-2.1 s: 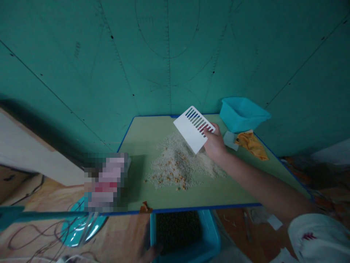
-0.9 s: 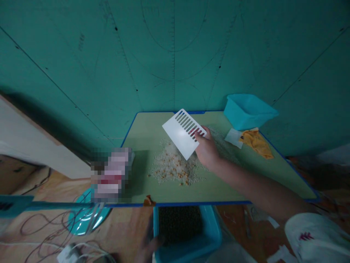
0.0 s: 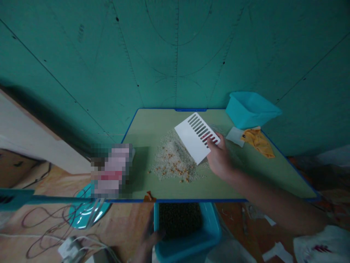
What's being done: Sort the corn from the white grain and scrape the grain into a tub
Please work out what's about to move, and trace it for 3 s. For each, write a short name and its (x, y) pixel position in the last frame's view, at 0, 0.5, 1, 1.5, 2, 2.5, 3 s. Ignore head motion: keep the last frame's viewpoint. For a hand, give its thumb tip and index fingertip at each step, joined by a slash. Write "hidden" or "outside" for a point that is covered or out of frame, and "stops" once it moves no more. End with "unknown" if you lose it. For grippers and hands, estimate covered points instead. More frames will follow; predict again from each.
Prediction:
white slotted plastic scraper: (197, 137) (189, 126) (185, 129) (215, 148) (203, 146) (216, 153) (202, 141)
right hand: (207, 137)/(211, 135) (199, 126)/(204, 123) (197, 128)/(200, 123) (227, 155)/(232, 148) (211, 150)/(213, 143) (225, 158)/(228, 150) (210, 149)/(213, 142)

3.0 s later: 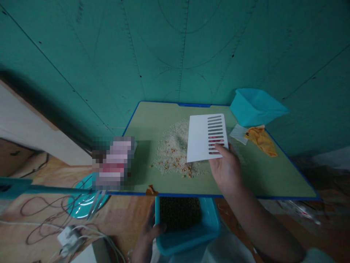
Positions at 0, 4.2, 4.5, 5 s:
white slotted plastic scraper: (207, 137) (182, 123) (204, 126) (217, 138)
teal plastic tub of beans: (186, 224) (189, 217) (186, 220) (187, 226)
left hand: (163, 221)/(161, 201) (162, 223)/(162, 202) (161, 226)/(160, 203) (156, 235)/(160, 214)
right hand: (215, 145)/(219, 138) (195, 119)/(197, 117) (220, 123)/(223, 121) (237, 139)/(241, 135)

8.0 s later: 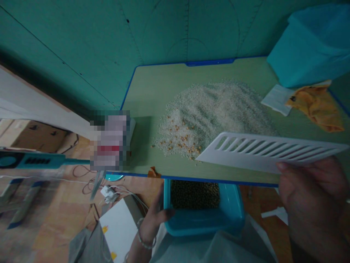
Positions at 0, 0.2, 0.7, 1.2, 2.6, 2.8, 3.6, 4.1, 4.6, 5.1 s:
white slotted plastic scraper: (265, 152) (262, 155) (244, 151) (253, 149) (247, 151) (246, 152) (255, 143) (244, 149) (255, 158) (270, 162)
left hand: (172, 211)/(172, 184) (171, 211)/(171, 183) (172, 211)/(173, 181) (173, 210)/(174, 185) (173, 211)/(170, 178) stops
right hand: (273, 160)/(292, 146) (271, 162)/(288, 148) (255, 160)/(264, 150) (261, 160)/(273, 150) (258, 161)/(272, 147) (257, 162)/(271, 147) (261, 158)/(279, 145) (255, 161)/(267, 148) (267, 164)/(279, 148) (280, 166)/(298, 155)

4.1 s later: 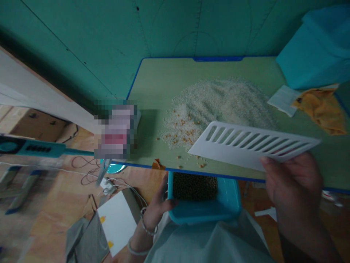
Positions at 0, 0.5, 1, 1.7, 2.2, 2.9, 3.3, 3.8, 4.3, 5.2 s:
white slotted plastic scraper: (249, 145) (261, 155) (275, 159) (253, 156) (232, 144) (208, 146) (205, 119) (185, 131) (210, 133) (258, 148)
teal plastic tub of beans: (203, 197) (203, 197) (202, 196) (197, 195) (187, 194) (184, 193) (183, 193) (174, 193) (177, 192) (188, 193)
left hand: (175, 202)/(173, 172) (175, 202)/(173, 171) (175, 200)/(172, 171) (169, 202)/(169, 173) (159, 202)/(160, 175) (157, 202)/(157, 176) (156, 203)/(156, 178) (147, 202)/(150, 177) (148, 201)/(148, 174) (161, 199)/(162, 171)
right hand: (260, 157)/(273, 145) (272, 161)/(285, 145) (285, 163)/(304, 153) (265, 161)/(274, 146) (246, 154)/(253, 142) (227, 152)/(230, 148) (221, 134)/(227, 127) (204, 137)/(210, 129) (226, 141)/(230, 133) (270, 158)/(285, 146)

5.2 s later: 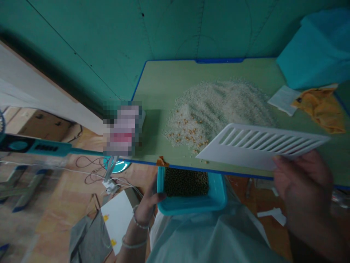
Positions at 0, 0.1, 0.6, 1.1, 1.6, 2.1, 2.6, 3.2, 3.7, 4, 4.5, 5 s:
white slotted plastic scraper: (258, 145) (269, 149) (279, 155) (268, 152) (228, 144) (240, 137) (233, 147) (235, 150) (246, 152) (248, 150) (241, 151) (238, 130)
right hand: (269, 155)/(284, 142) (279, 155)/(296, 143) (284, 162)/(302, 148) (280, 160)/(294, 146) (245, 155)/(252, 142) (256, 146)/(267, 133) (250, 155)/(255, 145) (254, 157)/(259, 147) (265, 157)/(271, 146) (263, 156)/(271, 145) (259, 158)/(264, 147) (251, 143)/(261, 130)

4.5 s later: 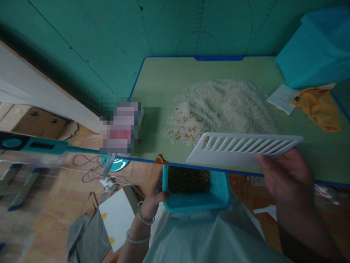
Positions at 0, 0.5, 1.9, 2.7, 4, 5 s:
white slotted plastic scraper: (240, 149) (237, 128) (247, 144) (242, 152) (242, 147) (238, 132)
left hand: (170, 194)/(169, 167) (170, 194)/(169, 167) (171, 193)/(168, 167) (171, 193)/(170, 168) (171, 194)/(170, 169) (162, 194)/(165, 172)
right hand: (257, 156)/(262, 145) (250, 141)/(260, 128) (263, 153)/(271, 139) (259, 157)/(266, 147) (258, 154)/(265, 142) (250, 144)/(259, 130)

